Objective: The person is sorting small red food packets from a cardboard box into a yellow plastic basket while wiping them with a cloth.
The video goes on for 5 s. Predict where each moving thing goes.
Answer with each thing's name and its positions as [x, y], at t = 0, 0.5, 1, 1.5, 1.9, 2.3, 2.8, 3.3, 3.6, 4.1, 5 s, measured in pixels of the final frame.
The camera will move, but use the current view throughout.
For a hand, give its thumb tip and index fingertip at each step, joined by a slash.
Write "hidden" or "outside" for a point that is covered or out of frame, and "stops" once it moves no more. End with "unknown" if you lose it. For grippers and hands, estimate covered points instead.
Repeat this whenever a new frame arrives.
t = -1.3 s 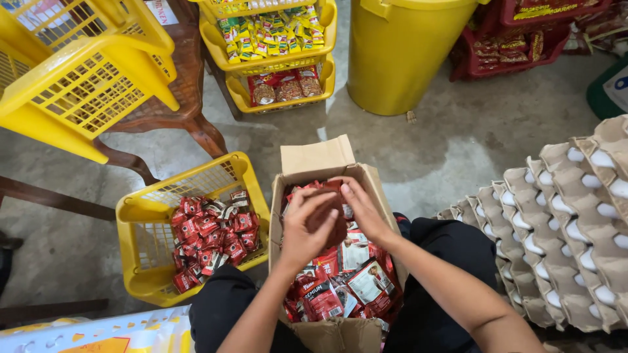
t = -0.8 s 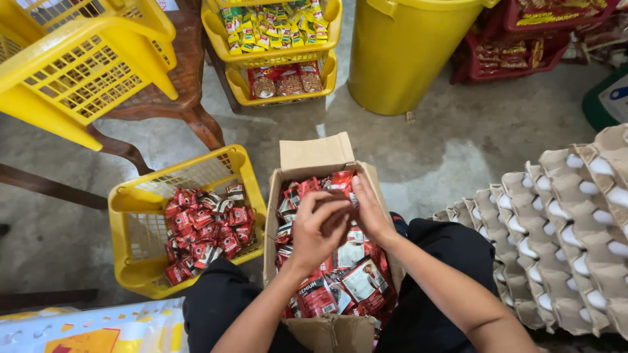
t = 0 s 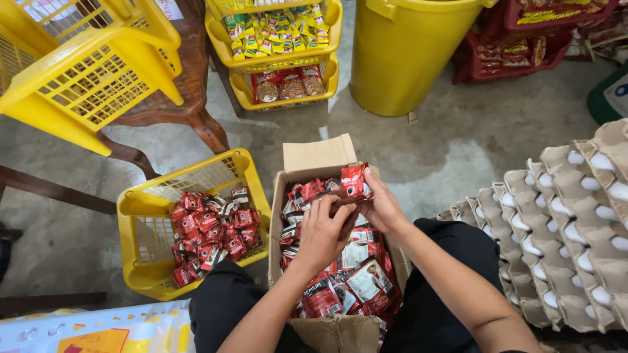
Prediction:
dark brown cloth: [343, 214] [325, 217] [314, 214] [343, 220] [337, 242] [333, 244] [328, 242] [328, 230] [316, 224] [350, 236] [328, 210]
red Nescafe packet: [355, 182] [337, 206] [323, 205] [352, 183] [347, 202] [338, 212] [339, 213] [341, 199] [327, 198] [364, 181] [349, 199]
left hand: [351, 224]/[352, 204] [333, 218]/[332, 201] [321, 209]/[316, 192] [350, 228]/[351, 215] [335, 220]/[334, 204] [329, 213]/[330, 200] [328, 215]/[328, 203] [332, 212]/[328, 203] [312, 199]/[310, 190] [357, 223]/[355, 213] [332, 209]/[327, 188]
right hand: [370, 169]/[351, 172] [338, 198]/[325, 197] [331, 202]/[323, 197] [368, 167]/[348, 169] [354, 181]/[342, 179] [339, 193]/[342, 182] [338, 190]/[347, 189] [333, 199]/[334, 184] [324, 209]/[325, 194] [379, 159]/[361, 162] [354, 184]/[344, 197]

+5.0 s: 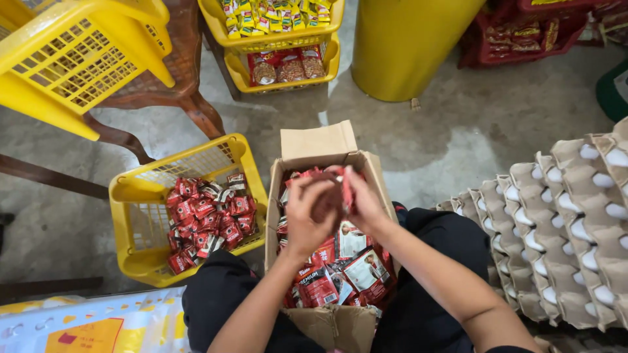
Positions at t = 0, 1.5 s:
dark brown cloth: [325, 203] [351, 233]
left hand: [329, 201]/[325, 180] [351, 205]/[352, 196]
right hand: [352, 176]/[341, 189] [367, 164]/[345, 164]

